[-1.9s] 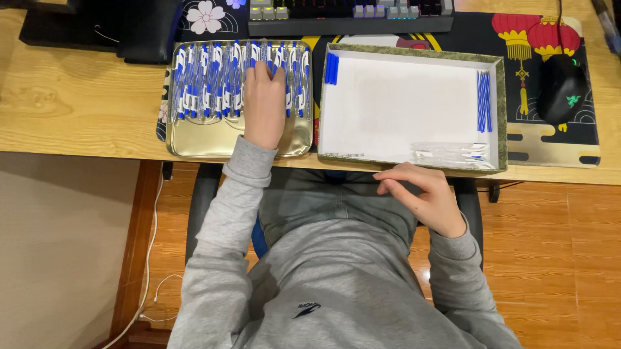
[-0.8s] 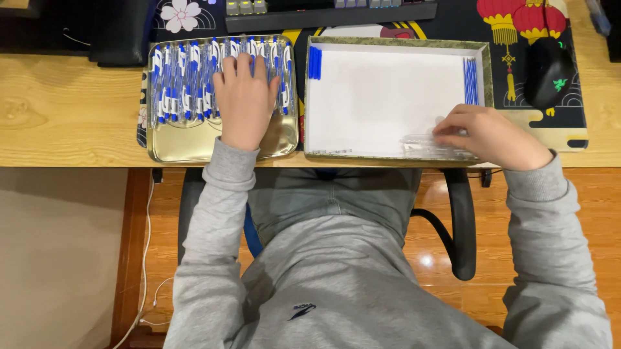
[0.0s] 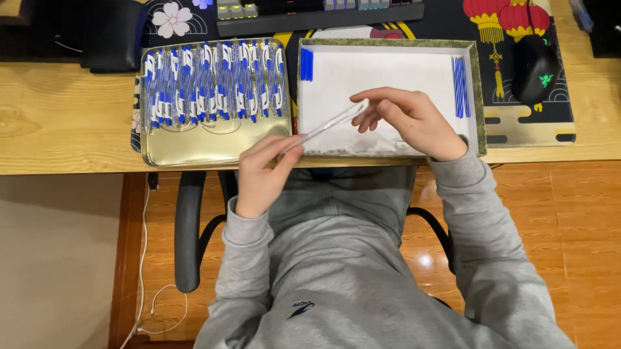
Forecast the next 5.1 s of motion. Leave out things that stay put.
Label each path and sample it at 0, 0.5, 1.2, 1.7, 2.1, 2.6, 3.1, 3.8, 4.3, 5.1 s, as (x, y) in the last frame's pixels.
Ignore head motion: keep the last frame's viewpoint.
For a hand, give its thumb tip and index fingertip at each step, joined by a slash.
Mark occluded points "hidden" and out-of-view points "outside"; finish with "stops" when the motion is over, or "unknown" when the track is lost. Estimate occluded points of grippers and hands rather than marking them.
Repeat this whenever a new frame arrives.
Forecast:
clear pen barrel with white clip: (325, 126) (282, 108) (276, 110) (290, 129) (290, 129) (291, 142) (306, 149) (307, 151) (304, 147) (301, 148)
small metal spring: hidden hidden hidden hidden (314, 138) (312, 128) (329, 131) hidden hidden hidden
left hand: (304, 149)/(305, 138) (259, 135)/(269, 120) (257, 137)/(270, 123) (268, 145)/(271, 138) (293, 164)/(289, 120) (292, 146)/(299, 129) (310, 150)/(317, 129) (312, 154)/(321, 133) (307, 152)/(314, 130) (307, 150)/(314, 129)
right hand: (377, 103)/(352, 100) (317, 153)/(319, 150) (311, 151)/(315, 152) (317, 142)/(323, 141) (316, 141)/(317, 136) (320, 134)/(311, 127) (336, 128)/(329, 127) (376, 97)/(387, 75) (410, 98)/(446, 72) (429, 83)/(447, 69)

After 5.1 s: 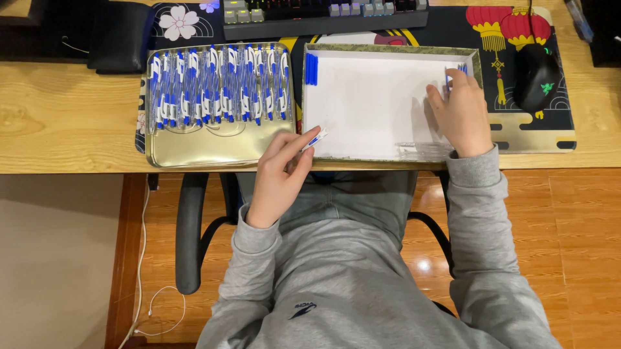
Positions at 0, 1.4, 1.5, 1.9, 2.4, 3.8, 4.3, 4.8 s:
clear pen barrel with white clip: (305, 147) (293, 149) (292, 151) (303, 155) (306, 158) (305, 156) (307, 158) (308, 163)
thin blue ink refill: (449, 87) (402, 96) (390, 108) (361, 144) (357, 144) hidden hidden hidden
blue pen plunger: (316, 71) (316, 71) (316, 71) (316, 71) (316, 71) (316, 71) (333, 87) (370, 112)
left hand: (310, 150)/(317, 129) (306, 145)/(311, 128) (305, 145)/(311, 131) (319, 154)/(322, 146) (322, 156)/(326, 150) (321, 153)/(323, 145) (322, 156)/(324, 149) (327, 158)/(328, 152)
right hand: (431, 86)/(448, 72) (406, 101)/(405, 95) (391, 113)/(385, 107) (368, 144)/(360, 140) (369, 141)/(362, 140) (340, 92)/(320, 73) (346, 90)/(341, 86) (376, 118)/(371, 109)

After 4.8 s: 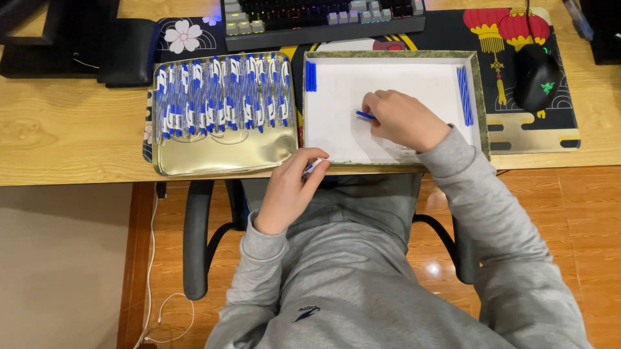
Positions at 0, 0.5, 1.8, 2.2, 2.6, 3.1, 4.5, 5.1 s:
clear pen barrel with white clip: (309, 169) (326, 179) (329, 183) (330, 183) (311, 170) (319, 177) (322, 190) (211, 152)
blue pen plunger: (368, 116) (359, 160) (359, 171) (353, 178) (307, 155) (294, 149) (315, 162) (165, 140)
left hand: (327, 163)/(328, 157) (348, 172)/(349, 167) (349, 178)/(351, 170) (350, 180)/(352, 171) (308, 156)/(316, 165) (289, 147)/(299, 170) (319, 171)/(322, 134) (186, 145)/(186, 133)
right hand: (375, 122)/(371, 113) (355, 165)/(346, 161) (365, 172)/(363, 165) (358, 178)/(351, 174) (499, 77)/(493, 69) (517, 74)/(549, 52) (523, 76)/(538, 53) (521, 76)/(538, 54)

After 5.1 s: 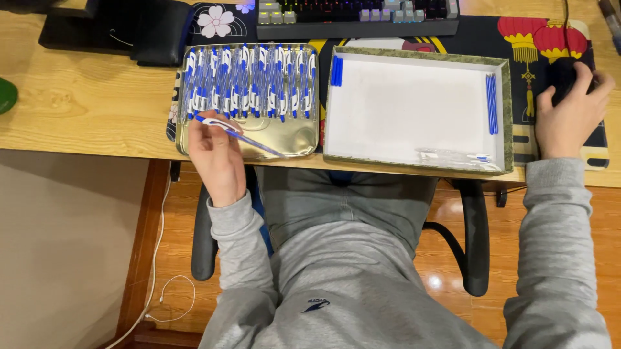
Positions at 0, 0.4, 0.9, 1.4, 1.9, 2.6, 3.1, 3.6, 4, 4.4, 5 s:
clear pen barrel with white clip: (238, 136) (269, 85) (275, 79) (280, 84) (283, 82) (287, 94) stops
clear pen barrel with white clip: hidden hidden hidden hidden (454, 157) (453, 158) (424, 136) (249, 102) (223, 98) (281, 114) (333, 152)
left hand: (215, 126)/(215, 115) (259, 98)/(260, 100) (271, 91)/(274, 81) (281, 98)/(277, 87) (288, 101)/(285, 93) (292, 125)/(292, 116) (340, 149)/(340, 128) (243, 125)/(244, 110) (242, 125)/(246, 110) (300, 141)/(267, 98) (339, 153)/(343, 134)
right hand: (553, 90)/(575, 69) (555, 88)/(577, 67) (552, 91)/(574, 65) (552, 90)/(574, 66) (552, 88)/(579, 65) (452, 157)/(451, 151) (410, 140)/(400, 136) (334, 154)/(330, 143) (334, 154)/(339, 152) (350, 133)/(346, 129) (357, 134)/(351, 130)

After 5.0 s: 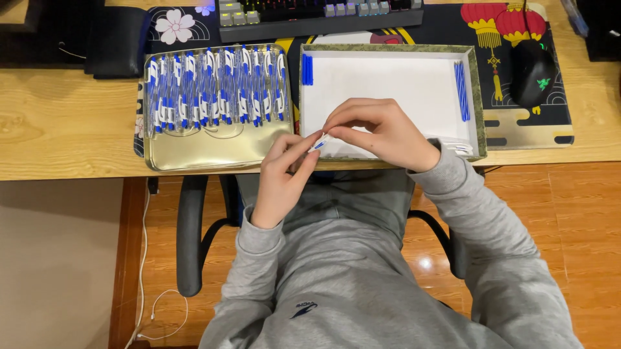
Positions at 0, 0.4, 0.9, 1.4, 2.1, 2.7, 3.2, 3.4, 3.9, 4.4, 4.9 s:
clear pen barrel with white clip: (310, 150) (311, 151) (307, 148) (308, 148) (308, 149) (300, 150) (313, 171) (316, 175) (329, 177) (322, 171) (324, 170)
thin blue ink refill: hidden hidden hidden hidden (448, 88) (423, 99) (360, 157) (353, 165) hidden hidden hidden
left hand: (316, 152)/(317, 132) (317, 153)/(319, 133) (312, 151)/(317, 130) (312, 151)/(318, 133) (312, 151)/(318, 133) (305, 150)/(307, 140) (336, 168)/(338, 158) (341, 171)/(341, 166) (352, 169)/(350, 166) (348, 168)/(350, 160) (345, 168)/(346, 161)
right hand: (331, 132)/(324, 128) (331, 131)/(324, 126) (349, 113)/(347, 95) (410, 102)/(437, 86) (436, 83)/(449, 75) (424, 100)/(430, 102) (364, 156)/(355, 153) (359, 164)/(361, 166) (350, 169)/(357, 164) (337, 98)/(321, 77) (332, 97)/(311, 79)

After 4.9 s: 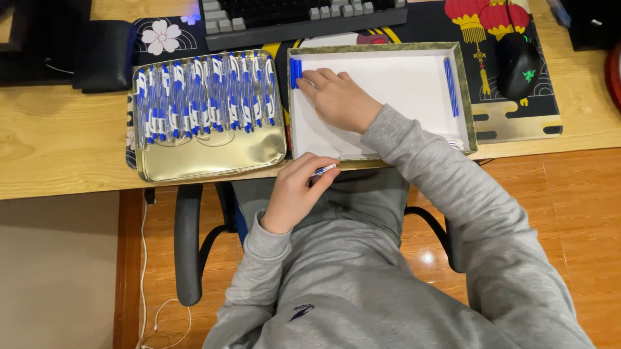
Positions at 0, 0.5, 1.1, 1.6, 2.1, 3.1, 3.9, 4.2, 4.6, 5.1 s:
clear pen barrel with white clip: (317, 173) (313, 174) (311, 177) (311, 178) (314, 180) (284, 184) (294, 189) (287, 191) (265, 163) (109, 124)
blue pen plunger: (300, 74) (340, 78) (329, 162) (337, 168) (335, 176) (259, 157) hidden hidden hidden (95, 131)
left hand: (337, 171)/(338, 163) (332, 169)/(333, 157) (321, 168)/(330, 163) (329, 176)/(333, 168) (333, 176)/(335, 168) (254, 147)/(270, 181) (280, 149)/(285, 179) (267, 148)/(280, 177) (267, 149)/(283, 155) (111, 123)/(102, 116)
right hand: (322, 100)/(300, 83) (365, 81)/(352, 84) (330, 164)/(322, 154) (336, 174)/(331, 166) (340, 174)/(333, 173) (501, 68)/(521, 40) (500, 65)/(520, 34) (500, 65)/(519, 52) (501, 68)/(520, 39) (499, 70)/(519, 42)

